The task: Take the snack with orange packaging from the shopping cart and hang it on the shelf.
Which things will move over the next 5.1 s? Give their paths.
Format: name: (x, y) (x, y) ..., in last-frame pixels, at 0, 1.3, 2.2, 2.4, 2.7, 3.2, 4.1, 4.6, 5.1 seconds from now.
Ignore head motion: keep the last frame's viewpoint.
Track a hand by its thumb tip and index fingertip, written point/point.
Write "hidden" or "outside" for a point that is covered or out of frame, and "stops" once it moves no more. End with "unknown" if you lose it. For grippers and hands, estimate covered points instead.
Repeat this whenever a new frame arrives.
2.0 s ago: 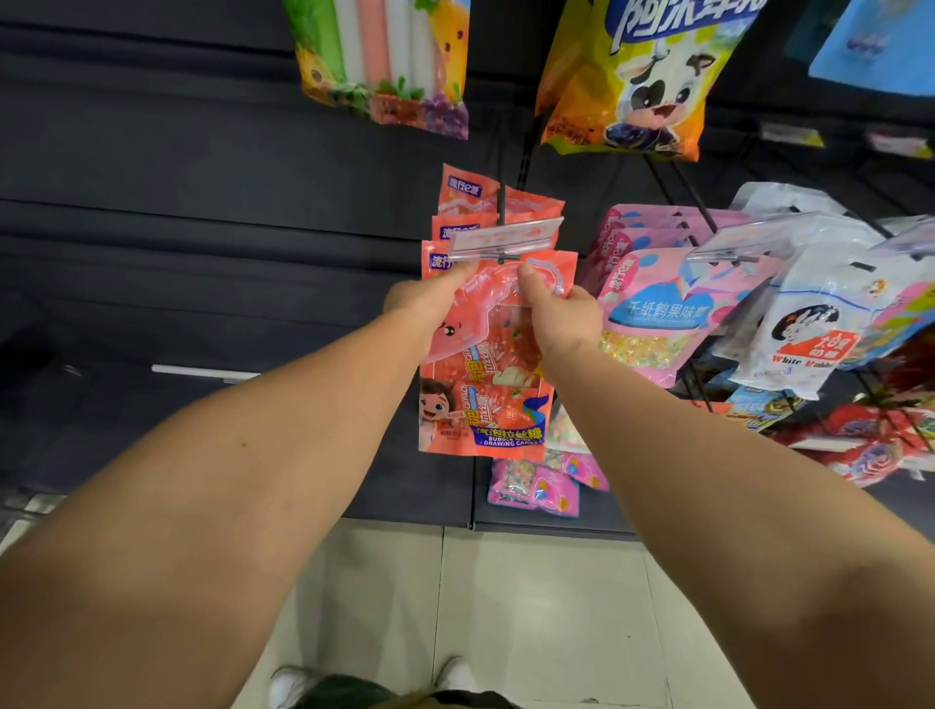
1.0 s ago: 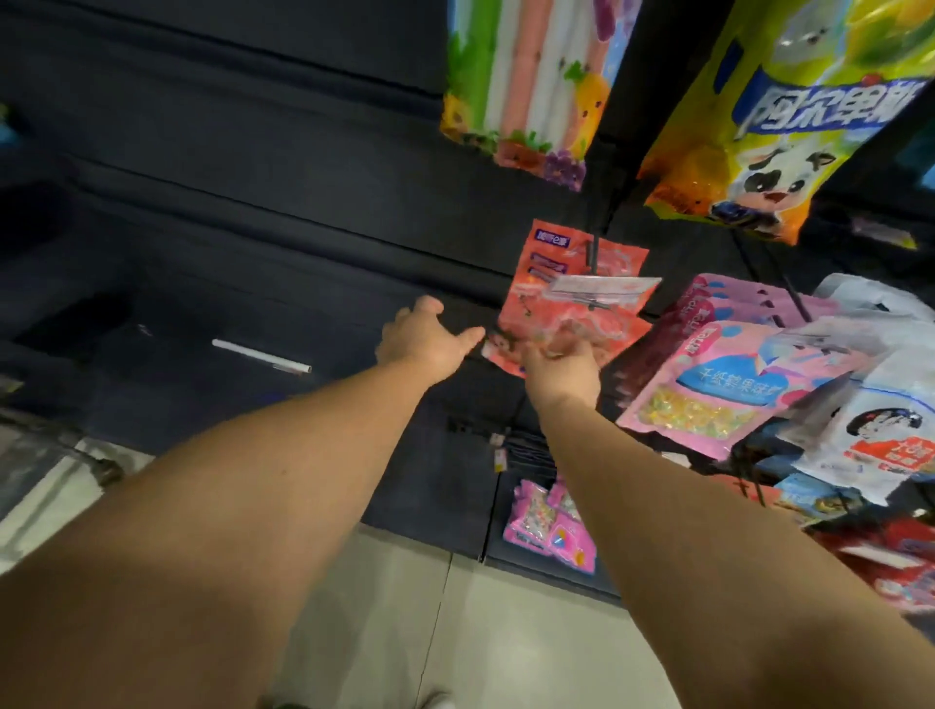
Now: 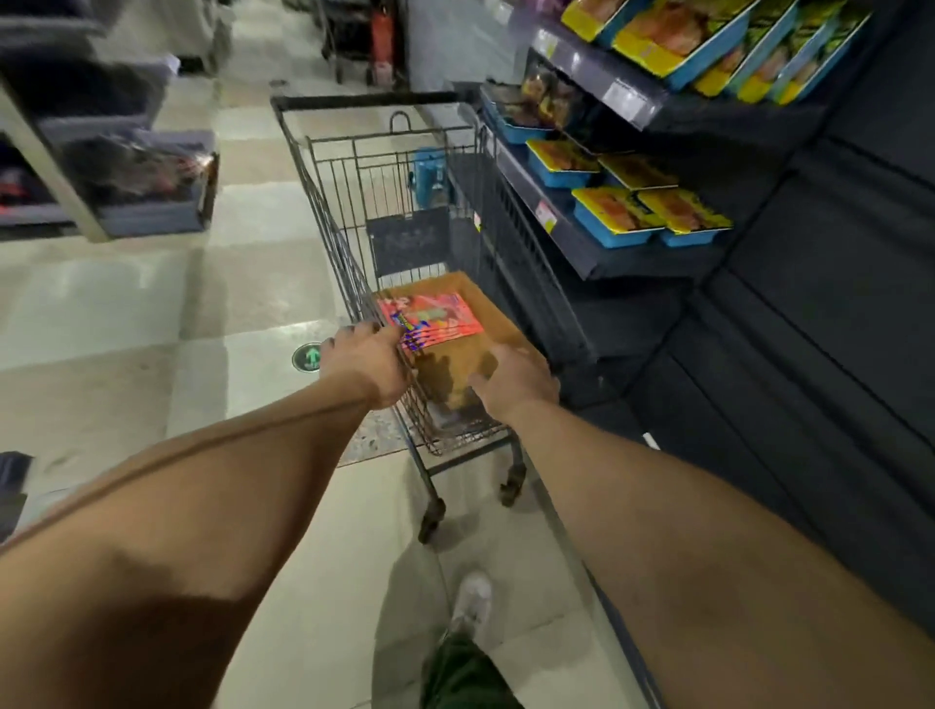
orange candy packet: (432, 316) (433, 323) (470, 312) (501, 300) (607, 386) outside outside hidden hidden
orange candy packet: hidden hidden (445, 284) (486, 266) (586, 325) outside outside outside outside
left hand: (414, 371)/(398, 331) (430, 309)/(415, 308) (462, 293)/(454, 304) (508, 268)/(506, 283) (612, 336)/(613, 338) outside outside outside outside
right hand: (472, 371)/(490, 355) (436, 321)/(440, 321) (482, 297)/(480, 314) (523, 300)/(524, 303) (641, 407)/(647, 407) unknown

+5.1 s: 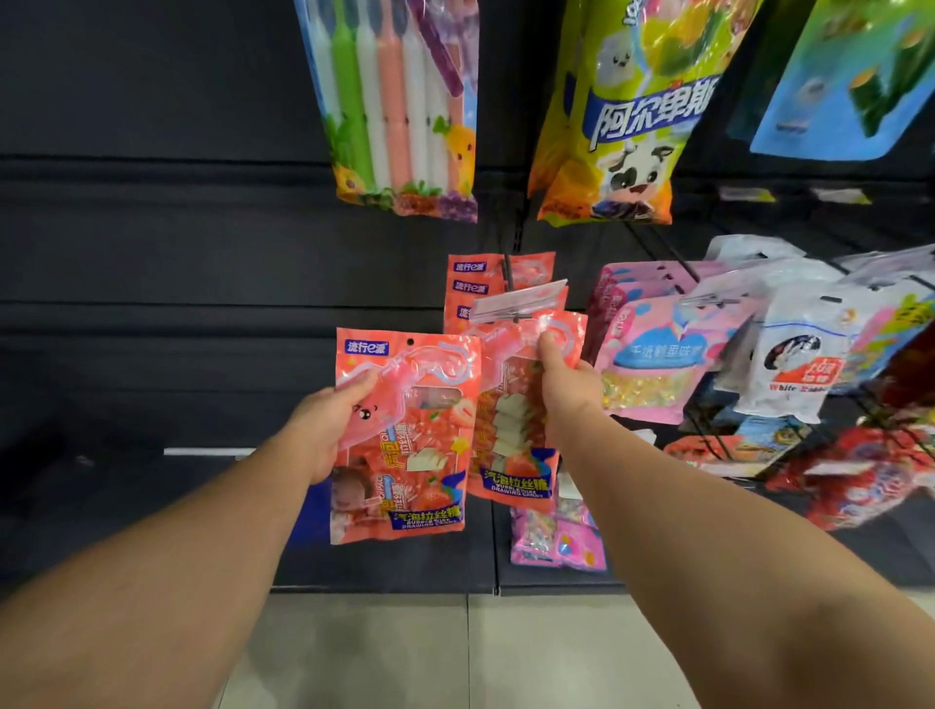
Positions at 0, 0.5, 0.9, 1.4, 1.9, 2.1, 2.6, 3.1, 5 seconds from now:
orange candy packet: (519, 409) (523, 401) (522, 368) hidden hidden hidden hidden hidden hidden
orange candy packet: (405, 434) (415, 442) (431, 440) (498, 408) (506, 404) (502, 399) (503, 349) hidden hidden
left hand: (382, 373)/(382, 393) (394, 381)/(395, 400) (411, 383)/(412, 400) (477, 334)/(459, 369) (486, 315)/(473, 357) (488, 314)/(472, 354) (414, 377)/(368, 366) outside outside
right hand: (548, 329)/(552, 358) (549, 324)/(557, 352) (550, 329)/(576, 354) (534, 332)/(549, 349) (534, 310)/(544, 335) (535, 310)/(546, 333) (472, 368)/(482, 375) outside outside

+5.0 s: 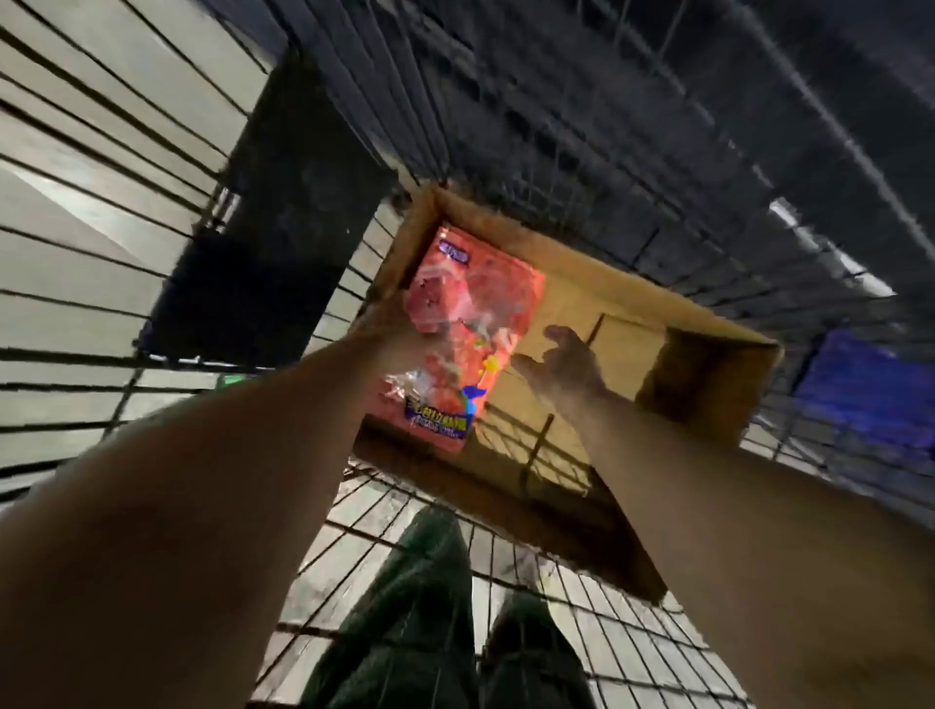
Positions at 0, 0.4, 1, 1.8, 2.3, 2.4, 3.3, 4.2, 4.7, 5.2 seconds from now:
orange candy packet: (456, 333) (468, 339) (629, 386) hidden hidden hidden outside outside outside outside
left hand: (439, 338)/(404, 305) (455, 320)/(418, 286) (592, 339)/(575, 316) unknown
right hand: (512, 353)/(545, 333) (489, 334)/(499, 331) (706, 343)/(690, 366) unknown

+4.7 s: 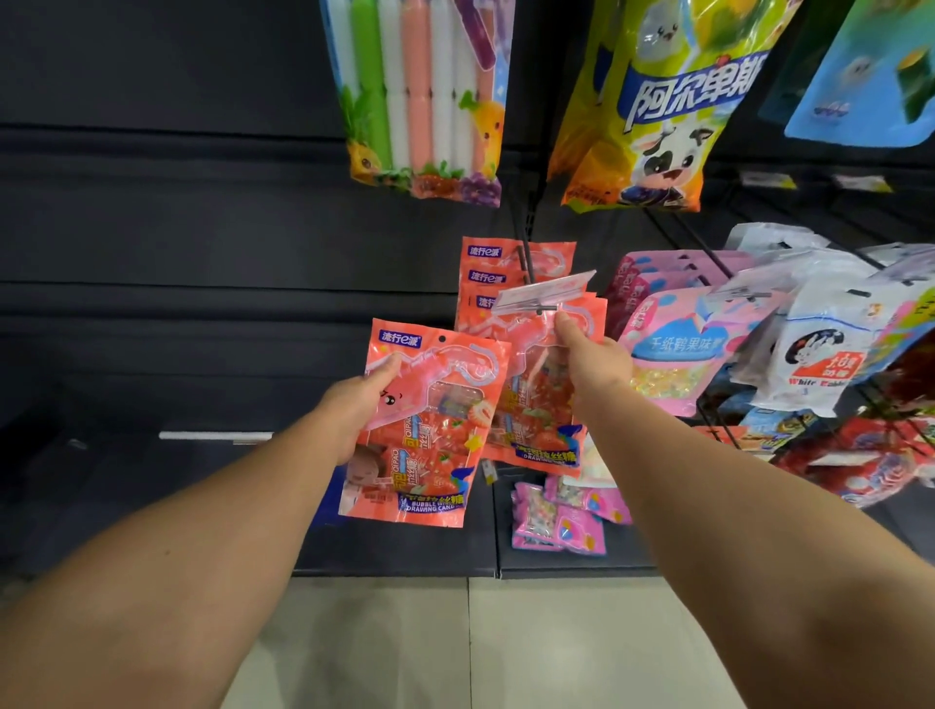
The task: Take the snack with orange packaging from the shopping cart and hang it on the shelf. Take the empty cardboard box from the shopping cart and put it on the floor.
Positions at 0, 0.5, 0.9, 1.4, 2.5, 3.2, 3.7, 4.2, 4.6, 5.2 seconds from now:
orange candy packet: (544, 384) (547, 390) (542, 388) (530, 308) hidden hidden hidden hidden hidden hidden
orange candy packet: (424, 424) (429, 432) (437, 430) (514, 411) (535, 377) (445, 381) hidden hidden hidden hidden
left hand: (405, 350)/(395, 385) (407, 358)/(403, 389) (414, 354)/(410, 388) (481, 336)/(473, 373) (502, 317)/(480, 343) (12, 478)/outside outside outside outside outside
right hand: (561, 311)/(563, 343) (562, 314)/(568, 342) (563, 301)/(569, 340) (541, 343)/(548, 353) (557, 302)/(581, 318) (65, 439)/(105, 378) outside outside outside outside

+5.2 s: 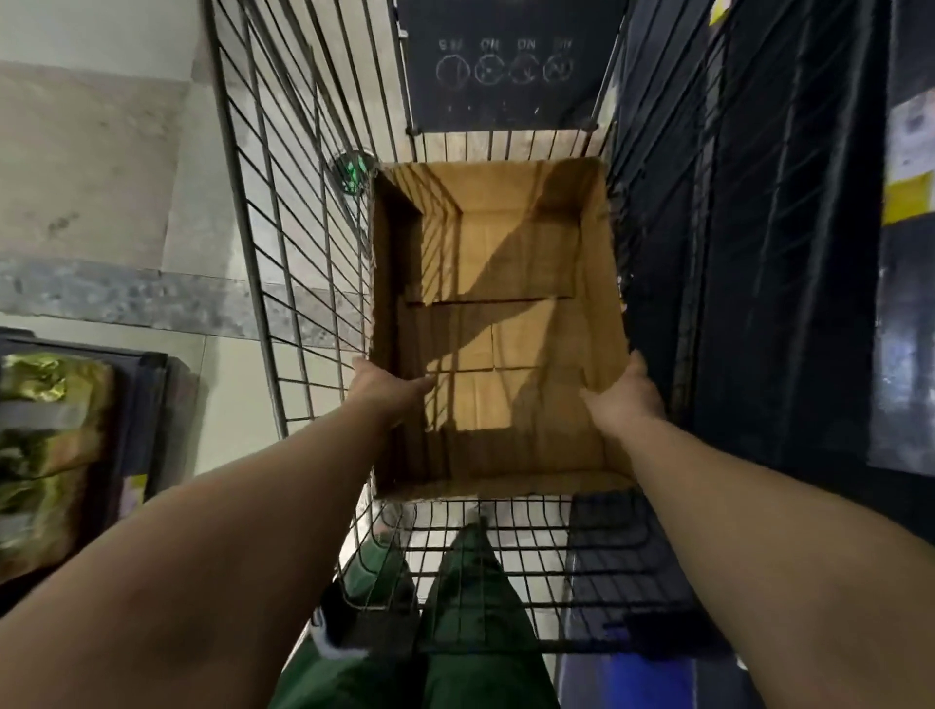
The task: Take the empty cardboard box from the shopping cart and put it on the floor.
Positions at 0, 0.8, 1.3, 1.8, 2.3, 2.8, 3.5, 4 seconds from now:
open cardboard box: (500, 329) (558, 175) hidden hidden outside outside outside outside
left hand: (434, 378)/(368, 361) (368, 305)/(254, 192) unknown
right hand: (582, 384)/(637, 350) (706, 330)/(852, 351) unknown

